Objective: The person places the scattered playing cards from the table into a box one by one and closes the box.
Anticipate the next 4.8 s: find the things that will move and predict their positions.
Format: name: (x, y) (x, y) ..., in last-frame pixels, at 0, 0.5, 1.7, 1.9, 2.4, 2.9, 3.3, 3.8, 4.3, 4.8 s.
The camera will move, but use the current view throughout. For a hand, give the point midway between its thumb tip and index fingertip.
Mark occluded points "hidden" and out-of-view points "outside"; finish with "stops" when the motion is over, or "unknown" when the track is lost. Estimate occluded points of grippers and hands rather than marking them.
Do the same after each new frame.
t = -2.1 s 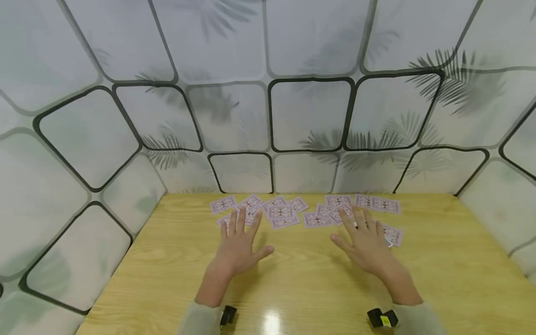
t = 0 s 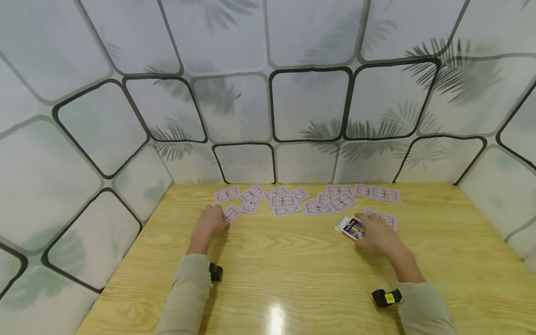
purple playing card box: (353, 228) (351, 229) (334, 220) (334, 220) (332, 222) (330, 223) (330, 225) (332, 222) (333, 222) (338, 218)
purple-backed playing card: (231, 214) (232, 232) (276, 206) (280, 204) (292, 210) (295, 217) (299, 216) (312, 211) hidden hidden
left hand: (225, 221) (228, 238) (269, 204) (273, 200) (287, 205) (291, 210) (291, 206) (309, 217) (315, 221) (313, 222)
right hand: (355, 229) (352, 230) (332, 220) (332, 220) (330, 222) (328, 223) (327, 225) (330, 222) (331, 223) (336, 219)

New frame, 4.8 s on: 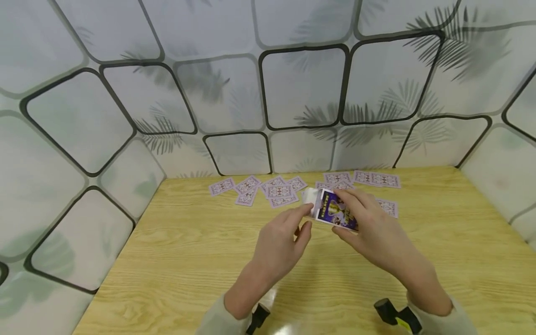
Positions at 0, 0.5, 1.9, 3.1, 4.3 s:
purple playing card box: (337, 210) (340, 207) (339, 212) (351, 204) (336, 206)
purple-backed playing card: (222, 186) (222, 186) (218, 193) (226, 233) (250, 223)
left hand: (311, 215) (283, 198) (217, 205) (218, 241) (245, 224)
right hand: (334, 211) (338, 208) (337, 212) (347, 204) (333, 208)

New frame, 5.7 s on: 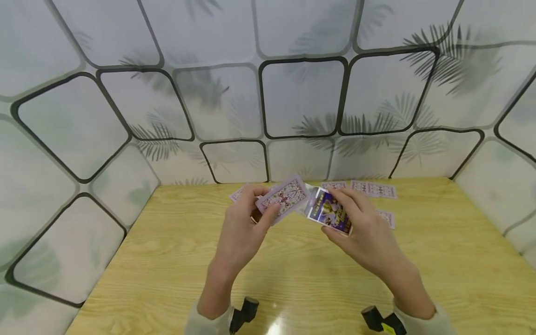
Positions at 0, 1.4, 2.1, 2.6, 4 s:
purple-backed playing card: (282, 198) (289, 207) (294, 205) (295, 206) (308, 209)
left hand: (275, 202) (274, 197) (280, 201) (282, 203) (302, 211)

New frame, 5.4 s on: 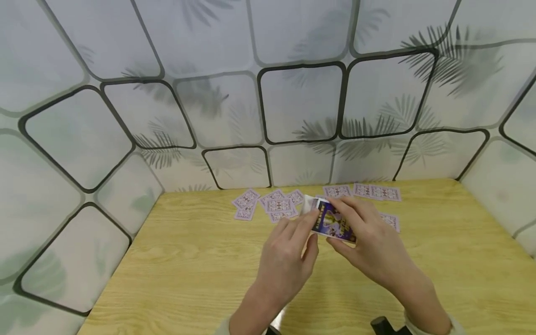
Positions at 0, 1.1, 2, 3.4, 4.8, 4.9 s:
purple-backed playing card: (245, 212) (246, 214) (246, 224) (244, 237) (256, 210) (258, 211)
purple-backed playing card: (245, 199) (245, 199) (248, 214) stops
left hand: (316, 223) (238, 209) (242, 232) (237, 243) (242, 213) (244, 213)

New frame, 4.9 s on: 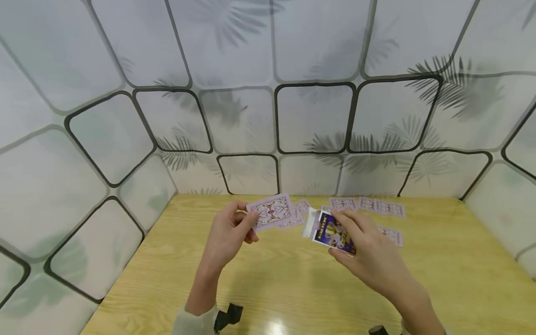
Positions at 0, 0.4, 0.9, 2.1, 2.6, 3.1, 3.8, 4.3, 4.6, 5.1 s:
purple-backed playing card: (270, 212) (285, 219) (293, 226) (302, 227) (308, 227) hidden hidden hidden hidden hidden
left hand: (257, 214) (270, 220) (277, 225) (290, 222) (302, 231) (310, 237) (316, 245) (314, 243) (299, 231) (263, 224)

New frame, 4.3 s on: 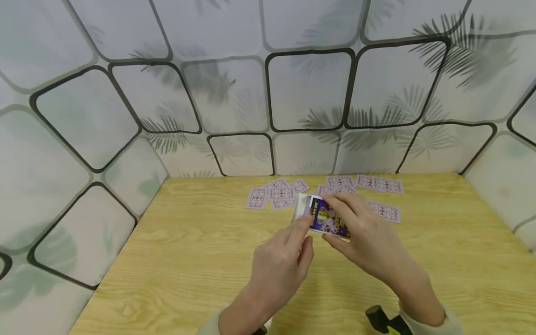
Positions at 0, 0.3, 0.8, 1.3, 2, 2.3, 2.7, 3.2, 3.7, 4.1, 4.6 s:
purple playing card box: (329, 217) (329, 216) (337, 213) (339, 213) (338, 214) (338, 213) (340, 212) (341, 211) (336, 213) (333, 213) (332, 215)
purple-backed playing card: (256, 198) (256, 198) (258, 198) (258, 201) (251, 213) (252, 222) (257, 228) (267, 233) (262, 221) (257, 200) (269, 191)
left hand: (310, 228) (294, 216) (258, 208) (258, 215) (240, 223) (242, 229) (246, 236) (259, 241) (257, 222) (254, 199) (262, 189)
right hand: (325, 217) (326, 217) (334, 212) (336, 213) (335, 214) (336, 214) (337, 213) (339, 211) (334, 212) (331, 214) (330, 215)

